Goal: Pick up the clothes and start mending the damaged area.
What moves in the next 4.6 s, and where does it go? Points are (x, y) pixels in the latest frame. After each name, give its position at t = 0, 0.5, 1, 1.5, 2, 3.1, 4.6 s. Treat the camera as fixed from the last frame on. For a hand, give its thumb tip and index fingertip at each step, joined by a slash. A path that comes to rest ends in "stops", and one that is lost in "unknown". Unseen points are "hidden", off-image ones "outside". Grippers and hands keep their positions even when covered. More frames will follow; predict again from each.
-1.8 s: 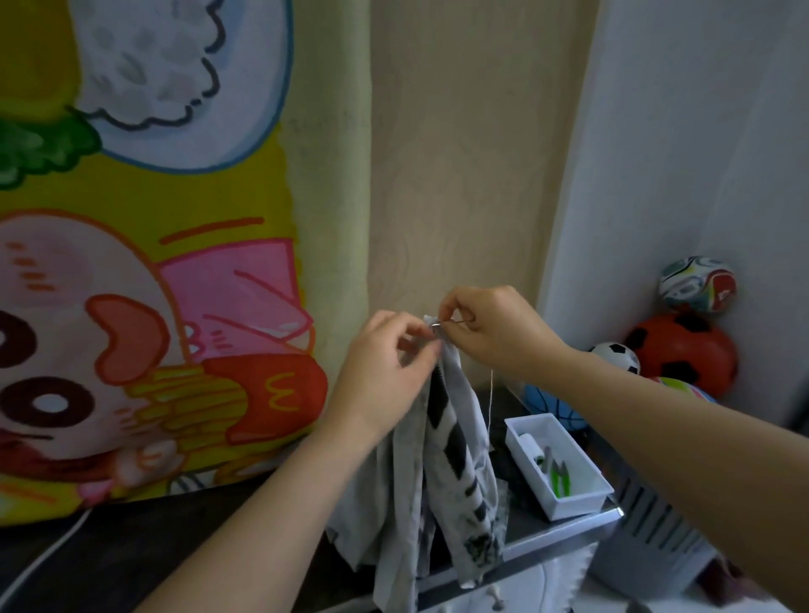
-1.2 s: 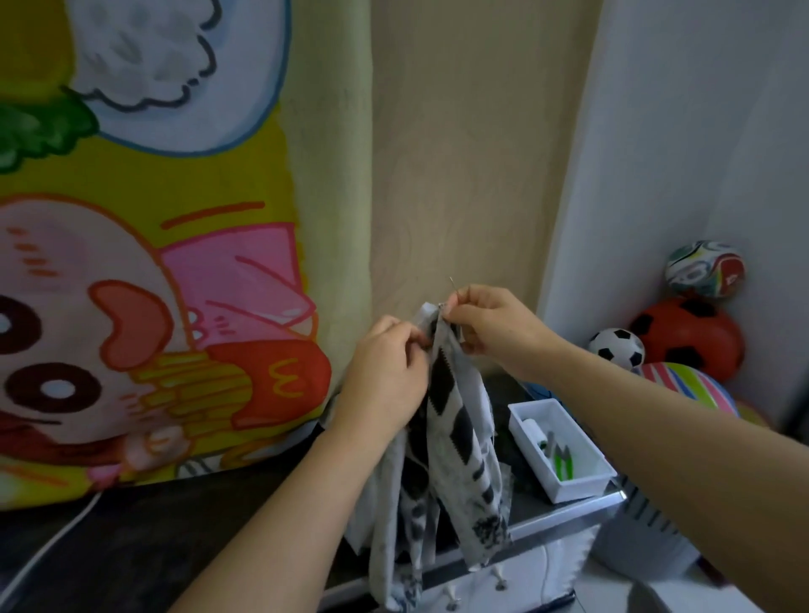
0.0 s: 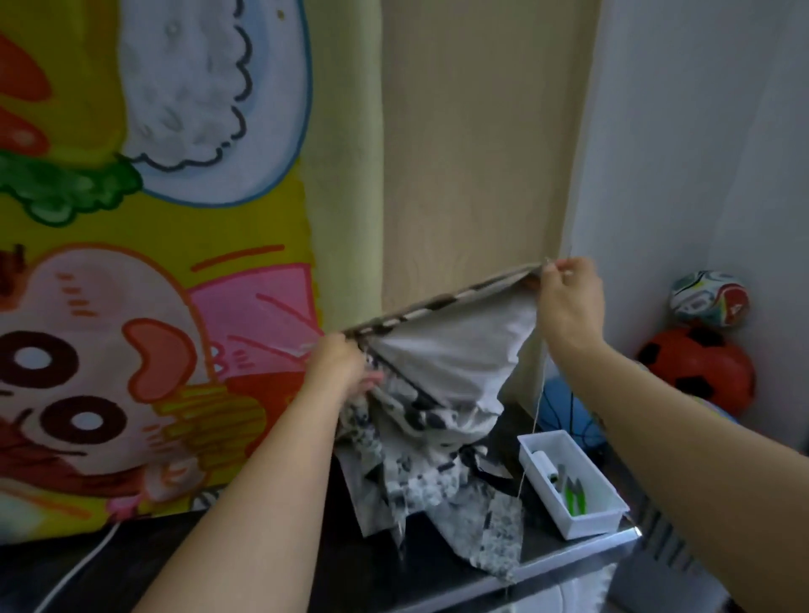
white garment with black pattern: (436, 404) (431, 425) (416, 401) (413, 479) (388, 480) (393, 475) (410, 473)
sewing needle with white thread: (568, 254) (544, 308) (523, 356) (504, 400) (489, 393) hidden (506, 404)
left hand: (348, 342)/(360, 345) (364, 353)/(368, 362) (364, 366)/(375, 358) (308, 523)/(305, 505) (474, 441)/(459, 439) (482, 435)/(486, 423) (480, 432)/(483, 436)
right hand: (552, 260)/(545, 266) (550, 291)/(547, 303) (529, 311)/(524, 323) (496, 416)/(496, 423) (484, 418)/(485, 424) (496, 425)/(498, 428) (482, 433)/(476, 437)

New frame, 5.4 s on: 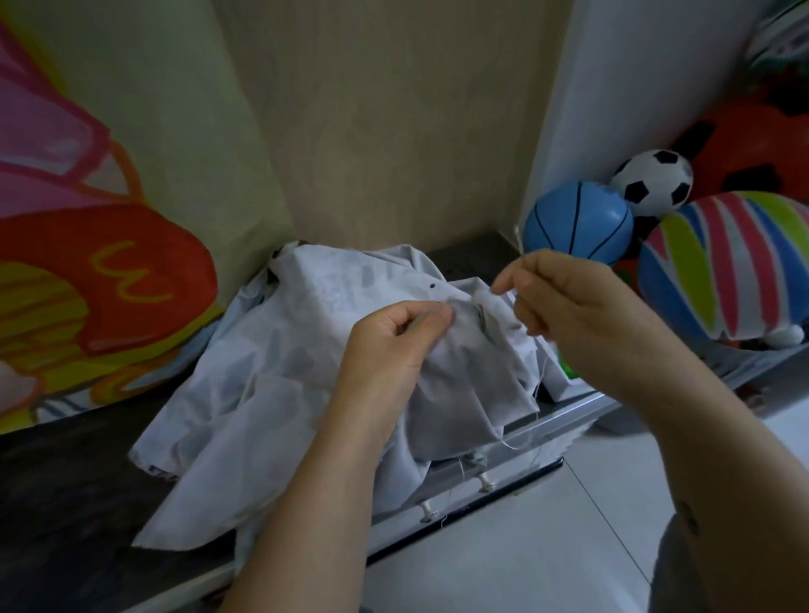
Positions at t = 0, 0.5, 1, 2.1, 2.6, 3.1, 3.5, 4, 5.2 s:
white garment with black pattern: (329, 379) (331, 389) (327, 386) (329, 387) (339, 392) (345, 385) (346, 388) (332, 394) (296, 397)
sewing needle with white thread: (518, 241) (472, 332) (487, 322) (476, 326) (504, 301) (535, 273) (563, 248) (549, 200) (525, 215)
left hand: (448, 300)/(458, 313) (452, 310)/(466, 321) (451, 306)/(464, 320) (459, 307)/(475, 313) (465, 301)/(481, 303) (467, 297)/(482, 298) (500, 326)/(518, 331) (506, 329)/(534, 341) (498, 317)/(531, 339)
right hand: (517, 270)/(491, 297) (481, 335)/(479, 377) (511, 310)/(483, 327) (479, 330)/(465, 345) (470, 307)/(478, 326) (494, 282)/(496, 296) (530, 263)/(512, 285) (484, 237)/(494, 252) (529, 244)/(533, 246)

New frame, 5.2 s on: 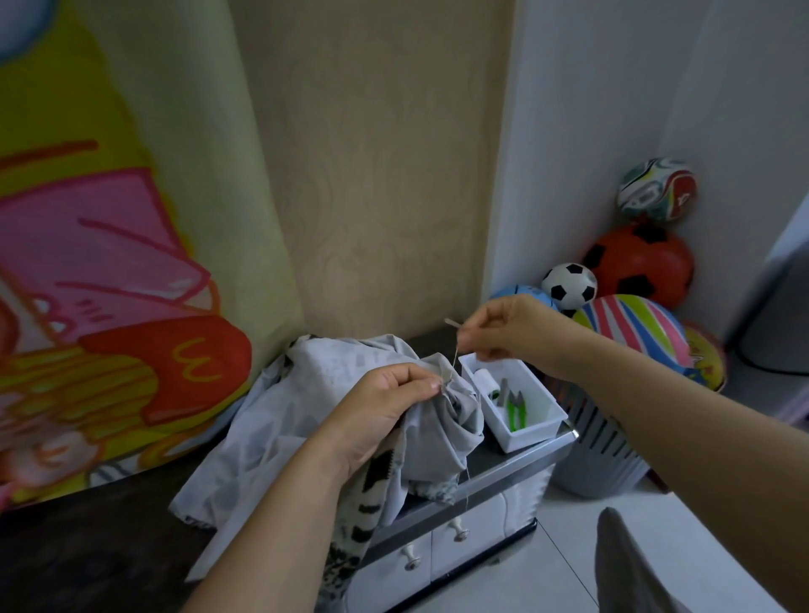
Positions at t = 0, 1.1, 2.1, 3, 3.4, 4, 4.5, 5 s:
sewing needle with white thread: (454, 324) (462, 292) hidden (469, 405) (458, 398) (459, 399) (458, 397) (454, 390)
left hand: (441, 382)/(453, 391) (444, 383)/(457, 393) (433, 372)/(446, 379) (460, 413)/(463, 416) (456, 410)/(462, 413) (448, 404)/(454, 411) (453, 403)/(459, 409) (453, 396)/(460, 406)
right hand: (457, 340)/(460, 340) (464, 300)/(468, 300) (441, 385)/(449, 384) (480, 414)/(479, 414) (467, 401)/(452, 403) (466, 399)/(459, 398) (459, 388)/(450, 394) (454, 385)/(439, 389)

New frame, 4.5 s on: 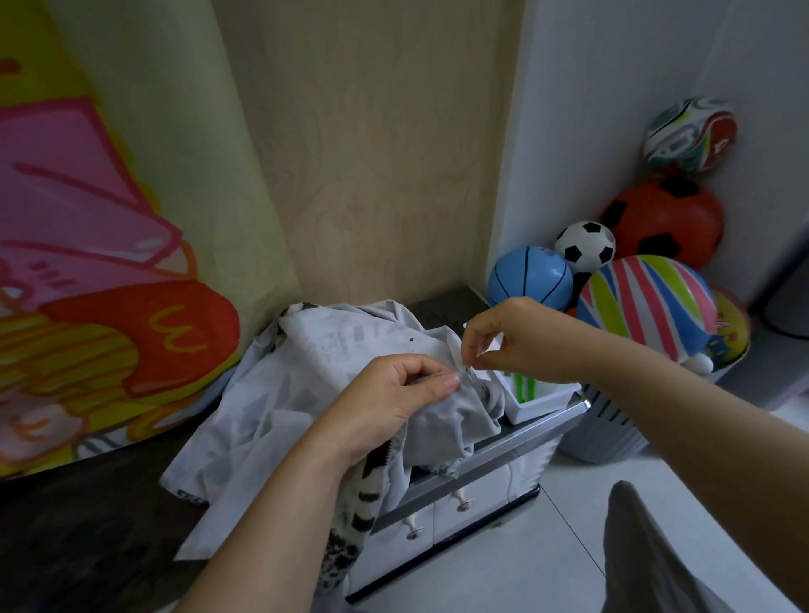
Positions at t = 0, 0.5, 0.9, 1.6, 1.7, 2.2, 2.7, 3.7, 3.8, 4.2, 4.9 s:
sewing needle with white thread: (464, 369) (460, 362) (471, 320) (498, 219) (480, 265) (433, 325) (446, 323) (478, 319) hidden hidden hidden
left hand: (459, 377)/(465, 384) (460, 369)/(467, 380) (441, 347)/(457, 357) (419, 325)/(428, 336) (418, 325)/(429, 336) (428, 328)/(437, 338) (416, 319)/(419, 330) (412, 327)/(419, 335) (410, 324)/(416, 334) (420, 327)/(429, 335) (410, 325)/(419, 335)
right hand: (465, 359)/(456, 366) (460, 356)/(443, 361) (436, 352)/(436, 348) (494, 241)/(524, 249) (471, 285)/(478, 308) (436, 321)/(442, 334) (464, 417)/(474, 418) (436, 373)/(463, 373) (452, 433)/(460, 437) (419, 344)/(431, 350) (448, 392)/(448, 396)

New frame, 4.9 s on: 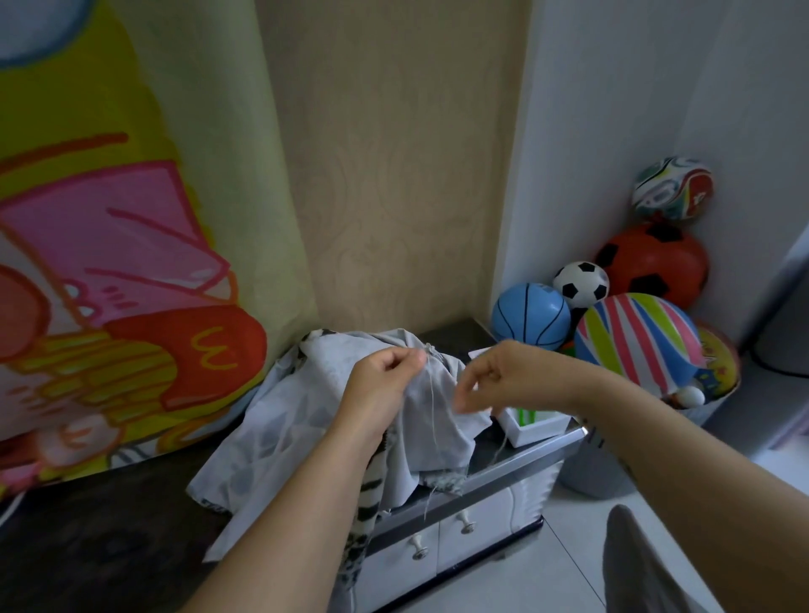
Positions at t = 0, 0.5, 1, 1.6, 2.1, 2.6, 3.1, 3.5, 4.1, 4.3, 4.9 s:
sewing needle with white thread: hidden (440, 366) (469, 323) (445, 377) (440, 374) (432, 360) (430, 363) (433, 336) (452, 330) (448, 333) (432, 345)
left hand: (421, 348)/(429, 357) (434, 367)/(440, 372) (431, 364)/(435, 372) (429, 368)/(434, 375) (426, 365)/(433, 372) (424, 358)/(431, 361) (423, 363)/(428, 362) (432, 376)/(439, 376) (427, 374)/(433, 383) (422, 368)/(424, 377) (428, 376)/(431, 380)
right hand: (455, 405)/(454, 409) (435, 370)/(440, 373) (479, 333)/(463, 339) (446, 380)/(447, 394) (441, 377)/(443, 394) (433, 363)/(436, 367) (425, 379)/(432, 368) (431, 359)/(423, 369) (476, 338)/(475, 341) (523, 357)/(509, 336) (428, 359)/(440, 365)

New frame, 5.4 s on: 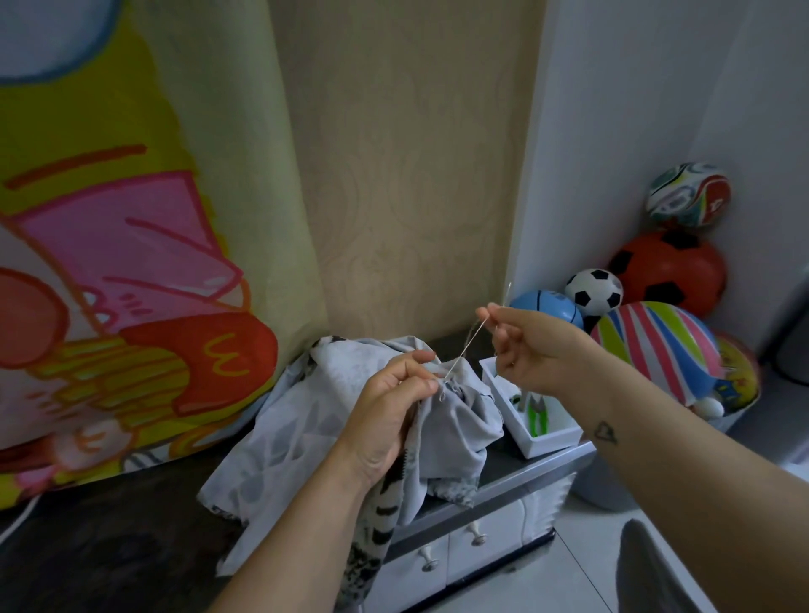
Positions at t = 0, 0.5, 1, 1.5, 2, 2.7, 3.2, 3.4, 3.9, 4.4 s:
sewing needle with white thread: (507, 294) (487, 319) (449, 381) (463, 382) (465, 383) (466, 391) (459, 389) (462, 377) (468, 343) (476, 304)
left hand: (437, 386)/(442, 392) (437, 382)/(446, 394) (436, 379)/(444, 387) (445, 389)/(445, 390) (453, 399)/(456, 398) (451, 397)/(453, 398) (449, 398)/(453, 398) (445, 390)/(451, 392) (442, 378)/(456, 384) (433, 374)/(439, 381)
right hand: (480, 311)/(478, 314) (480, 309)/(487, 315) (454, 388)/(464, 383) (475, 381)/(485, 377) (473, 378)/(465, 382) (474, 380)/(463, 390) (463, 378)/(451, 388) (459, 383)/(439, 383) (441, 374)/(433, 375) (473, 316)/(459, 329)

